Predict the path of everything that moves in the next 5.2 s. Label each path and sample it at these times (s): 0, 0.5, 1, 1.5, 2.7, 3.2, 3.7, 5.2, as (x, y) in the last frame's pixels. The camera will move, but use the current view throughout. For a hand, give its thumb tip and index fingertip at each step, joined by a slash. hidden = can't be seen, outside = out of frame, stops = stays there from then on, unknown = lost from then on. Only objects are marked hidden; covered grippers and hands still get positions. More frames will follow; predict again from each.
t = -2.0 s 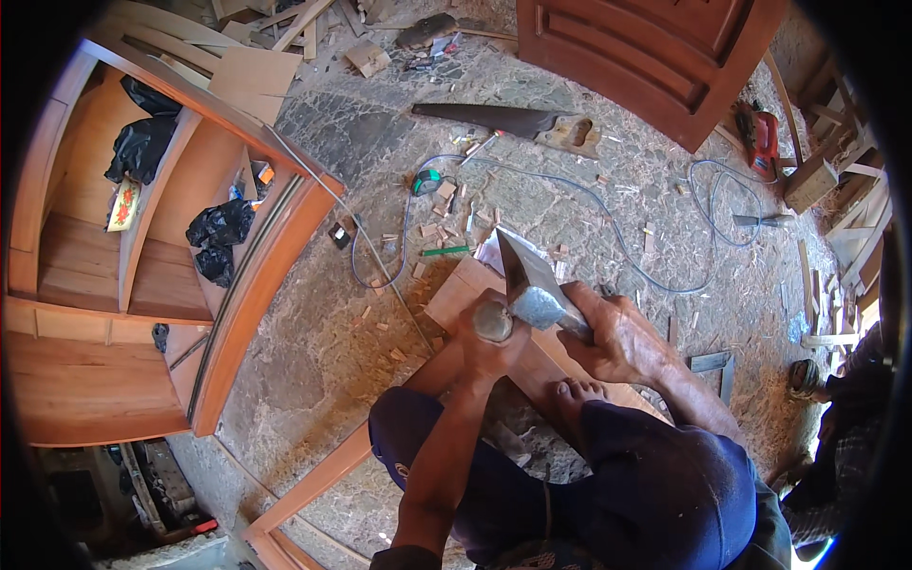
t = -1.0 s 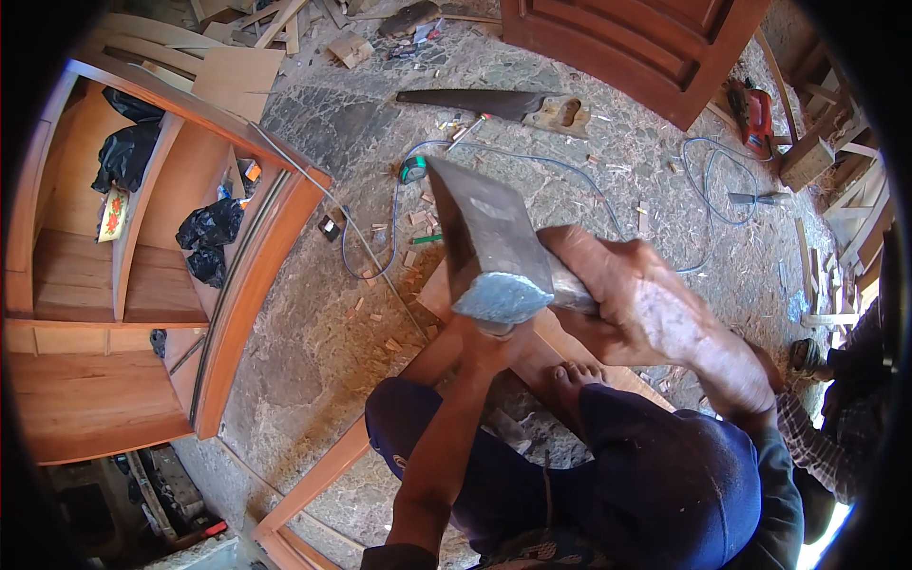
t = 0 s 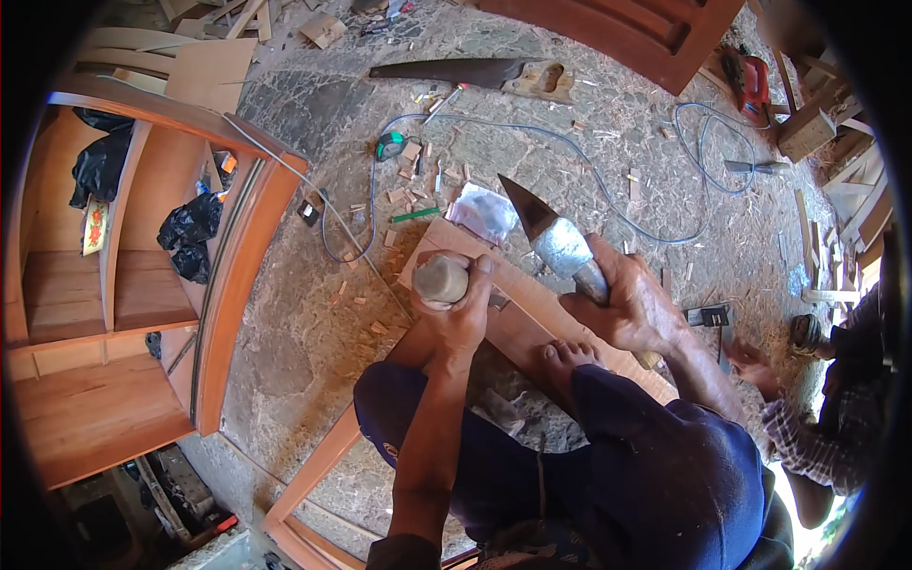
wooden-handled chisel: (442, 281) (446, 284) (450, 299) hidden (445, 282) (472, 297) hidden (473, 301)
hatchet with wooden handle: (579, 266) (579, 269) (560, 275) (509, 321) (583, 281) (579, 295) (495, 300) (577, 296)
left hand: (478, 259)/(464, 264) (488, 266)/(470, 270) (486, 273)/(467, 275) (505, 288)/(490, 272) (490, 266)/(475, 268) (515, 288)/(499, 285) (472, 284)/(477, 270) (512, 297)/(495, 296)
right hand: (575, 305)/(573, 263) (572, 305)/(572, 264) (573, 309)/(565, 266) (570, 336)/(548, 290) (576, 314)/(578, 275) (573, 328)/(569, 284) (562, 323)/(541, 287) (571, 325)/(570, 277)

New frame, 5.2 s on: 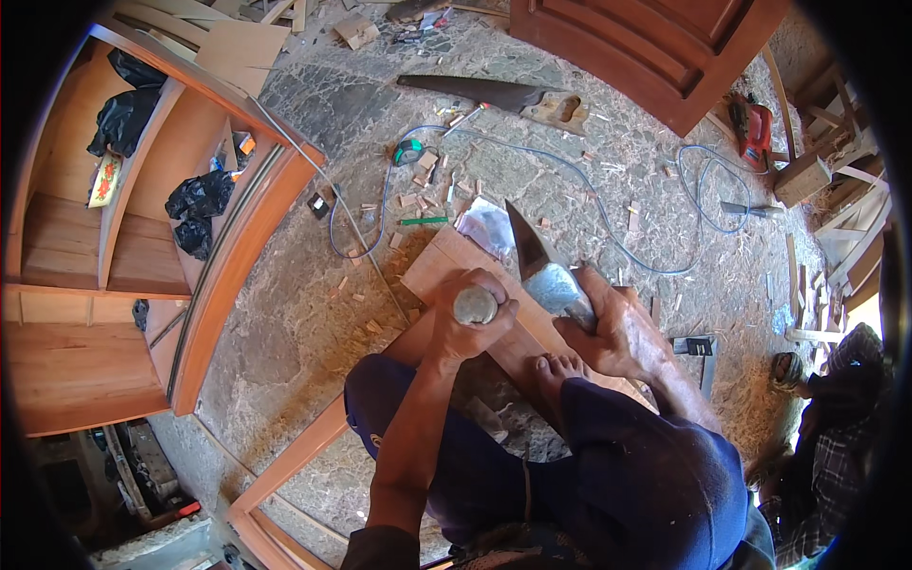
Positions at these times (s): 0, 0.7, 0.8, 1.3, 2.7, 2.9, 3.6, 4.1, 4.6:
wooden-handled chisel: (475, 306) (441, 319) (455, 319) (562, 204) (565, 231) (560, 230) (562, 234) (557, 232) (559, 240)
hatchet with wooden handle: (573, 306) (560, 285) (575, 283) (623, 285) (654, 211) (642, 215) (643, 212) (675, 186) (636, 228)
left hand: (511, 306)/(496, 303) (483, 309)/(467, 296) (498, 309)/(483, 296) (592, 206)/(579, 195) (588, 234)/(570, 222) (588, 232)/(570, 220) (593, 241)/(581, 231) (591, 234)/(574, 223) (587, 239)/(573, 231)
right hand: (565, 332)/(568, 289) (583, 318)/(577, 283) (586, 311)/(586, 279) (608, 304)/(614, 286) (637, 240)/(638, 220) (643, 228)/(640, 208) (642, 231)/(638, 215) (653, 193)/(657, 178) (640, 243)/(632, 235)

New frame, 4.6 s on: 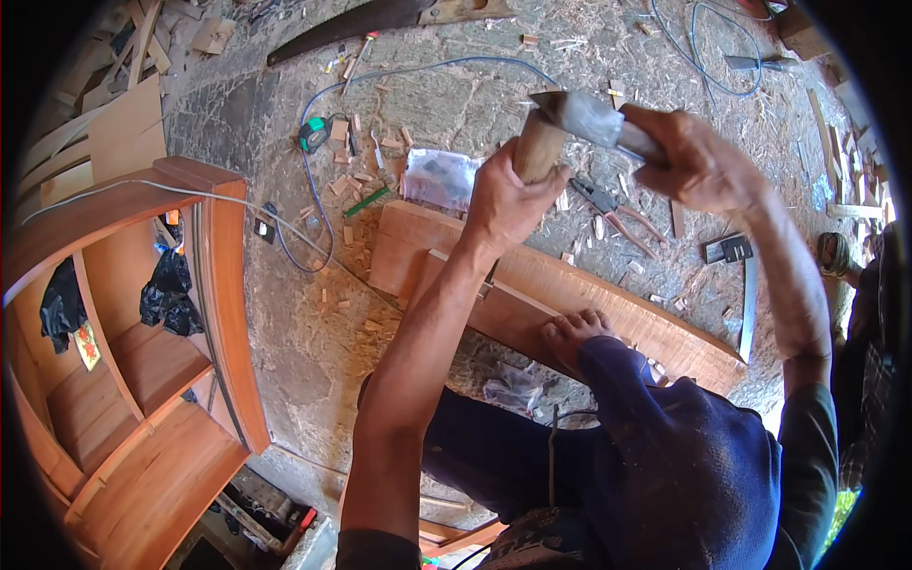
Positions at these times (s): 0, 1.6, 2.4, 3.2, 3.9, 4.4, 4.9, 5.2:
wooden-handled chisel: (526, 177) (539, 166) (510, 174) (530, 183) (536, 161) (508, 176) (518, 180) (518, 176)
hatchet with wooden handle: (631, 140) (651, 128) (663, 149) (615, 145) (651, 135) (643, 161) (637, 174) (645, 151)
left hand: (564, 165)/(542, 157) (570, 167)/(543, 157) (558, 164)/(536, 156) (565, 174)/(538, 157) (571, 178)/(557, 176) (550, 162)/(528, 148) (555, 170)/(536, 159) (550, 166)/(529, 156)
right hand: (642, 162)/(628, 150) (633, 130)/(623, 110) (631, 170)/(631, 141) (640, 164)/(614, 133) (626, 164)/(621, 128) (612, 189)/(609, 149) (604, 201)/(606, 166) (613, 177)/(617, 133)

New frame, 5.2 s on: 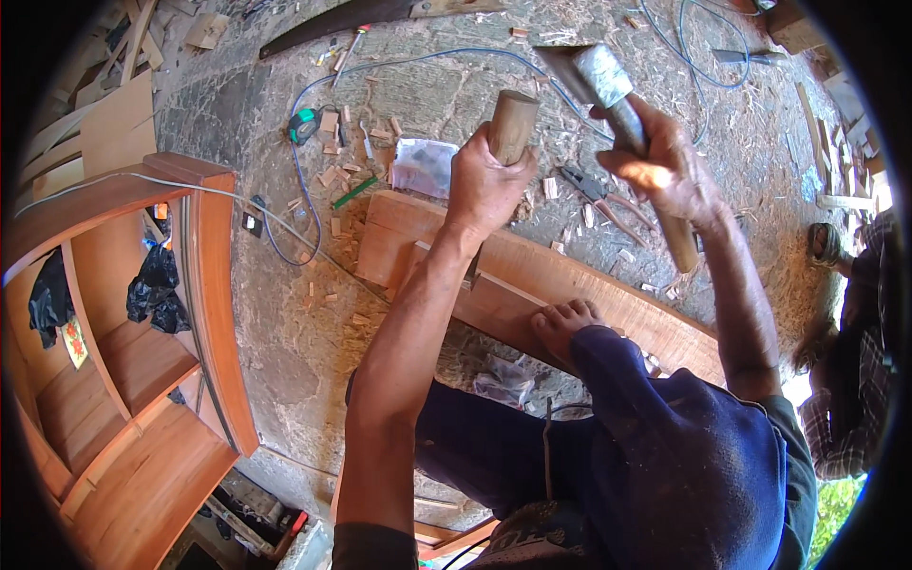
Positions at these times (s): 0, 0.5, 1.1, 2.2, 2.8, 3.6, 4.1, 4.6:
wooden-handled chisel: (503, 162) (512, 158) (493, 178) (384, 312) (432, 323) (386, 313) (347, 304) (381, 323)
hatchet with wooden handle: (628, 131) (629, 64) (632, 141) (587, 215) (468, 319) (430, 383) (540, 266) (537, 295)
left hand: (534, 152)/(514, 143) (543, 154)/(521, 146) (549, 167)/(530, 163) (426, 279)/(405, 288) (464, 286)/(426, 277) (429, 281)/(388, 269) (403, 274)/(365, 266) (430, 286)/(404, 293)
right hand: (598, 156)/(600, 116) (602, 97)/(602, 70) (606, 166)/(605, 131) (564, 256)/(558, 210) (530, 344)/(474, 290) (513, 387)/(459, 349) (537, 315)/(526, 258) (526, 345)/(519, 290)

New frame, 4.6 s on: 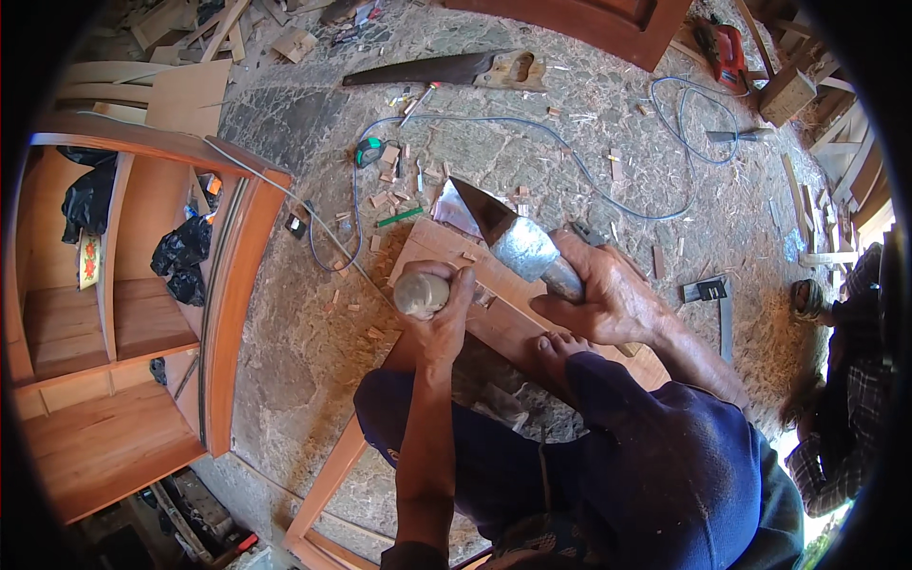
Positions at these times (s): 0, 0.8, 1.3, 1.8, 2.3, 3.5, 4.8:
wooden-handled chisel: (422, 294) (420, 312) (419, 322) (416, 325) (412, 328) (530, 202) (539, 209)
hatchet with wooden handle: (553, 271) (462, 282) (489, 280) (406, 323) (509, 258) (614, 270) (619, 247)
left hand: (468, 271)/(447, 272) (456, 296)/(427, 271) (466, 299)/(448, 277) (458, 315)/(436, 296) (459, 304)/(437, 282) (563, 202)/(552, 192) (565, 209)/(554, 201)
right hand: (542, 310)/(540, 268) (521, 293)/(499, 268) (543, 304)/(504, 258) (518, 317)/(475, 283) (571, 284)/(540, 243) (596, 286)/(597, 268) (603, 265)/(609, 248)

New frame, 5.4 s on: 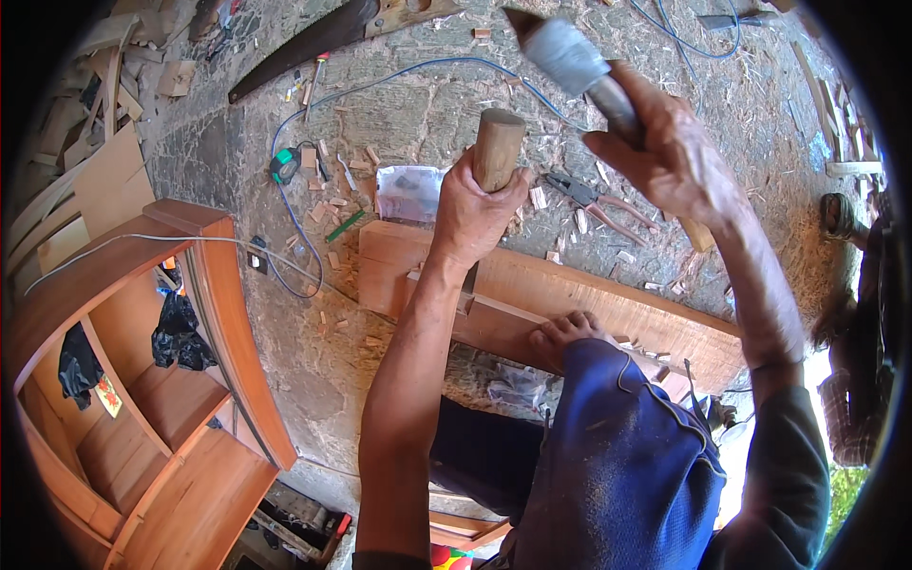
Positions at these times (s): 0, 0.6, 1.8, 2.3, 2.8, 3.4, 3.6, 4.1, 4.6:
wooden-handled chisel: (490, 185) (491, 189) (454, 194) (473, 201) (513, 206) (508, 185) (508, 188) (465, 210) (473, 218)
hatchet with wooden handle: (613, 105) (595, 116) (605, 161) (606, 177) (652, 138) (621, 112) (607, 135) (610, 174) (608, 183)
left hand: (526, 175)/(504, 168) (528, 179)/(504, 169) (503, 180)/(486, 176) (512, 189)/(494, 175) (544, 198)/(522, 182) (542, 186)/(519, 173) (543, 186)/(517, 171) (513, 205)/(493, 185) (510, 206)/(490, 188)
right hand: (595, 150)/(588, 109) (590, 140)/(576, 113) (577, 198)/(571, 150) (569, 209)/(566, 166) (603, 176)/(606, 111) (614, 155)/(595, 109) (608, 158)/(590, 119) (576, 209)/(577, 166) (580, 218)/(576, 174)

